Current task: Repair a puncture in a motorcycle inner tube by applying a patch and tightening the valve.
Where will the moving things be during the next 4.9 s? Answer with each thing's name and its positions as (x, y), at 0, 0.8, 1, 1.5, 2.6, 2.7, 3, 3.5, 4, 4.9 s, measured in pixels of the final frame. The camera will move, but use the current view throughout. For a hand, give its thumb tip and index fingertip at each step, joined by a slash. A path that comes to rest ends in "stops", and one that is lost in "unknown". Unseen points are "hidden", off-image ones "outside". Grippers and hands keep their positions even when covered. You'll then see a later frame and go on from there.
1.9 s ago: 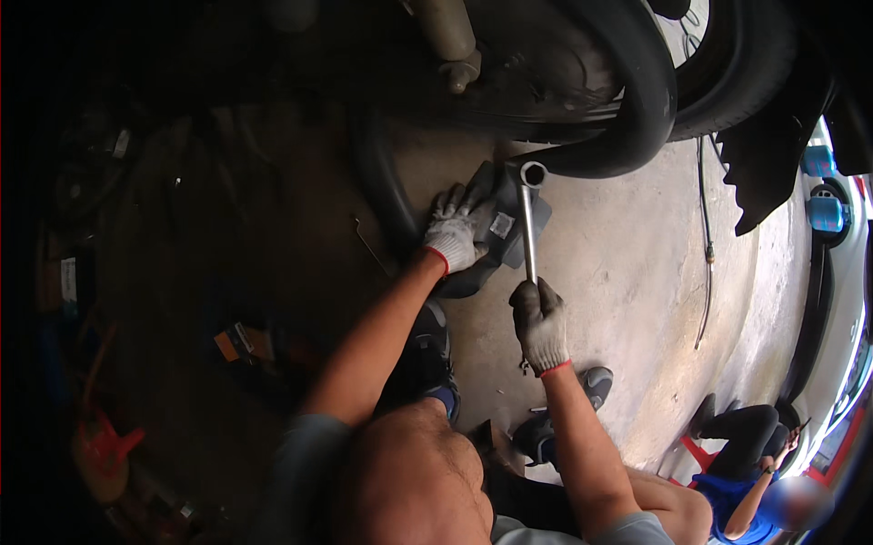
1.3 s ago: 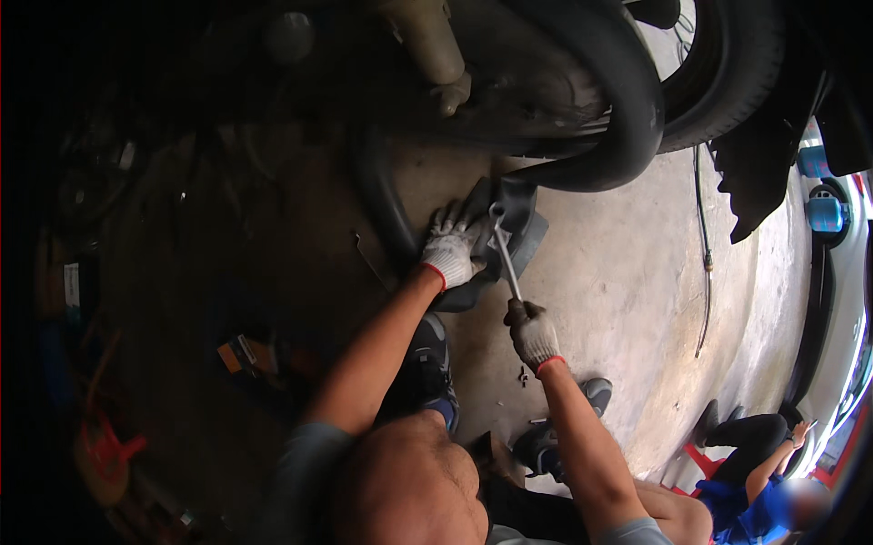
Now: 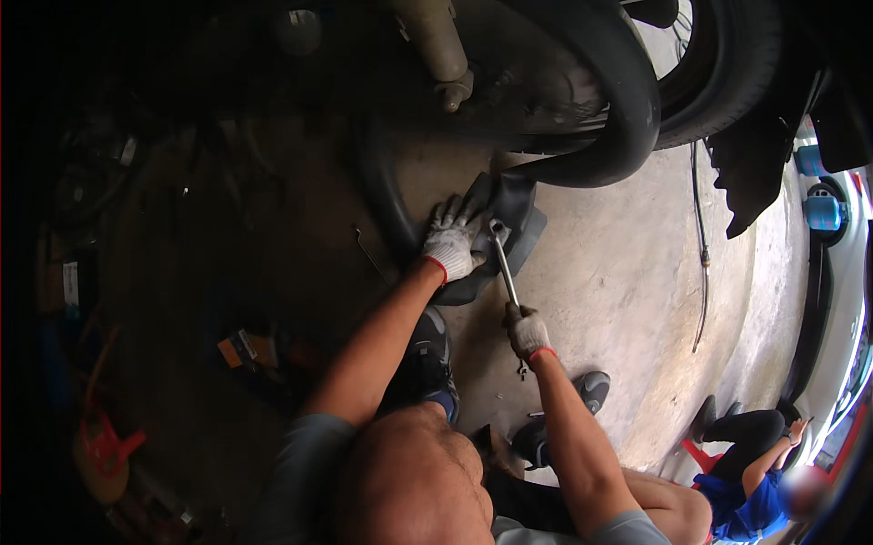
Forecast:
silver ring wrench: (506, 272) (500, 263) (517, 258) (501, 266) (512, 250) (524, 245) (526, 251) (509, 267) (512, 239) (539, 260)
black rubber inner tube: (507, 215) (504, 212) (500, 220) (499, 212) (492, 221) (491, 222) (493, 221) (509, 212) (496, 220) hidden

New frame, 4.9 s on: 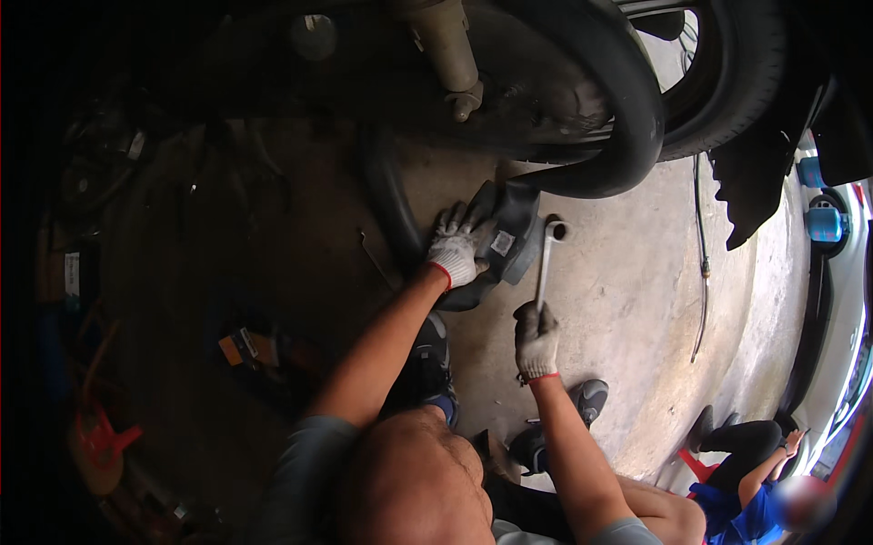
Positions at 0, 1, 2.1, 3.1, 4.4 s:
silver ring wrench: (544, 268) (544, 251) (529, 232) (514, 265) (534, 255)
black rubber inner tube: hidden (501, 229) hidden (516, 216) (500, 230)
right hand: (525, 305)/(515, 317) (528, 294)/(514, 310) (527, 284)/(515, 300) (516, 298)/(510, 318) (521, 305)/(514, 317)

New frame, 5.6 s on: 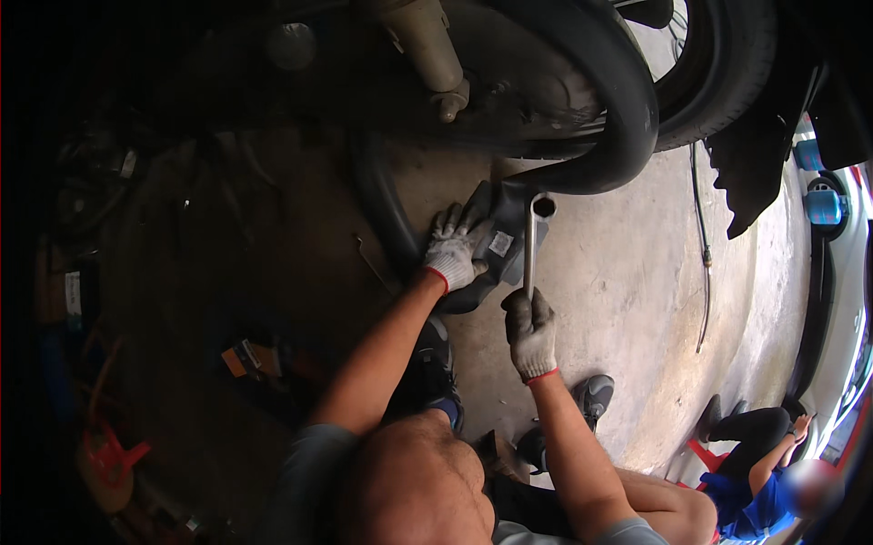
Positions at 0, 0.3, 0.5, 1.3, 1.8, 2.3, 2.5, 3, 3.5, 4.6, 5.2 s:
silver ring wrench: (529, 251) (524, 238) (522, 272) (513, 280) (529, 245) (527, 256) (403, 314) hidden hidden hidden hidden
right hand: (518, 296)/(510, 309) (524, 293)/(513, 310) (525, 300)/(517, 317) (521, 314)/(516, 328) (524, 294)/(514, 311) (521, 308)/(525, 312) (466, 340)/(461, 319) (479, 348)/(478, 335) (536, 352)/(530, 350) (525, 372)/(526, 360) (509, 389)/(509, 380)

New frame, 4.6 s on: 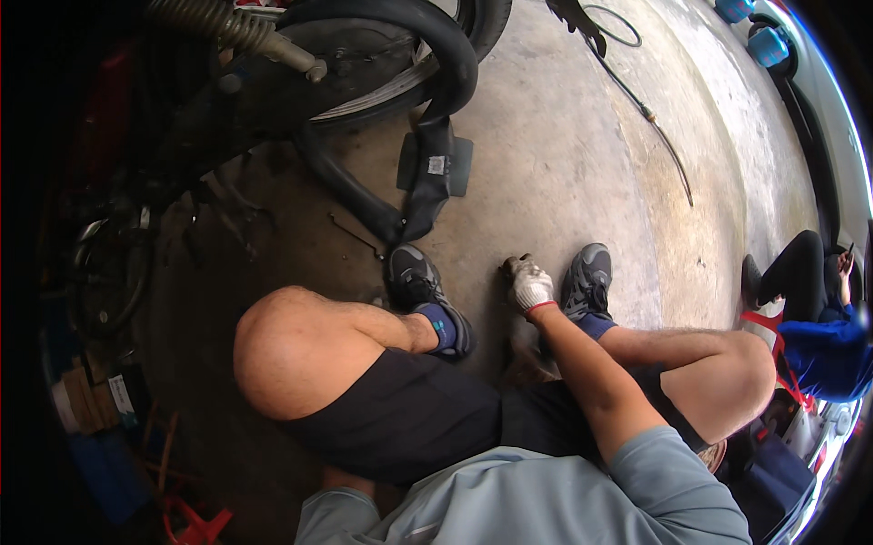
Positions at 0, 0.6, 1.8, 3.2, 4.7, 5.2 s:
small dark bolts: (511, 270) (511, 292) (496, 273) hidden hidden hidden
dark round bowl: hidden hidden hidden hidden (290, 342) (317, 339)
left hand: (385, 291)/(382, 280) (391, 280)/(390, 270) (394, 254)/(399, 244) (354, 284)/(334, 273) (266, 355)/(259, 352) (277, 315)/(264, 324)
right hand: (518, 276)/(515, 266) (513, 302)/(511, 295) (493, 280)/(497, 273) (469, 165)/(467, 150) (457, 214)/(448, 204) (494, 206)/(491, 195)

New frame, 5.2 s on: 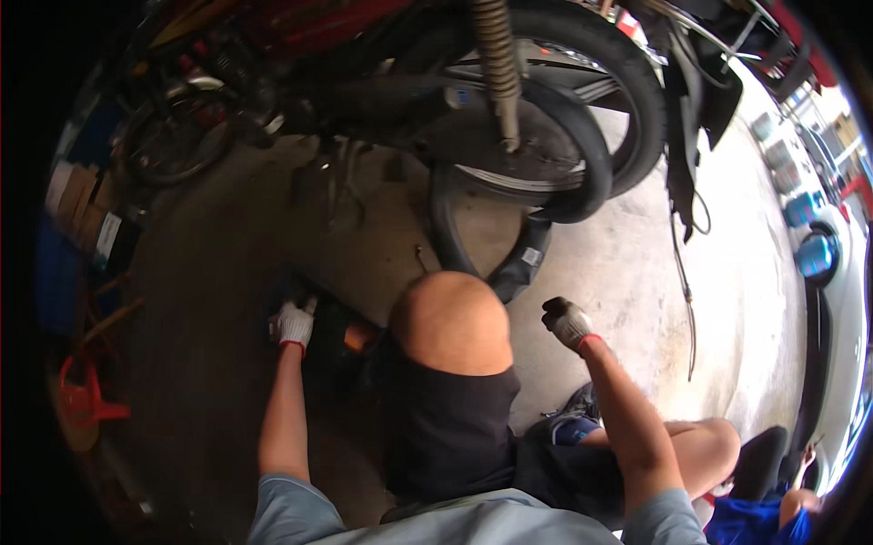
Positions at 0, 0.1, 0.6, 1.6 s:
black rubber inner tube: (535, 241) (535, 241) (535, 241) (674, 228)
left hand: (310, 299)/(290, 297) (325, 283)/(308, 277) (426, 257)/(406, 248) (474, 277)/(461, 267)
right hand: (544, 316)/(544, 306) (580, 299)/(581, 287) (592, 232)/(588, 212) (676, 139)/(674, 123)

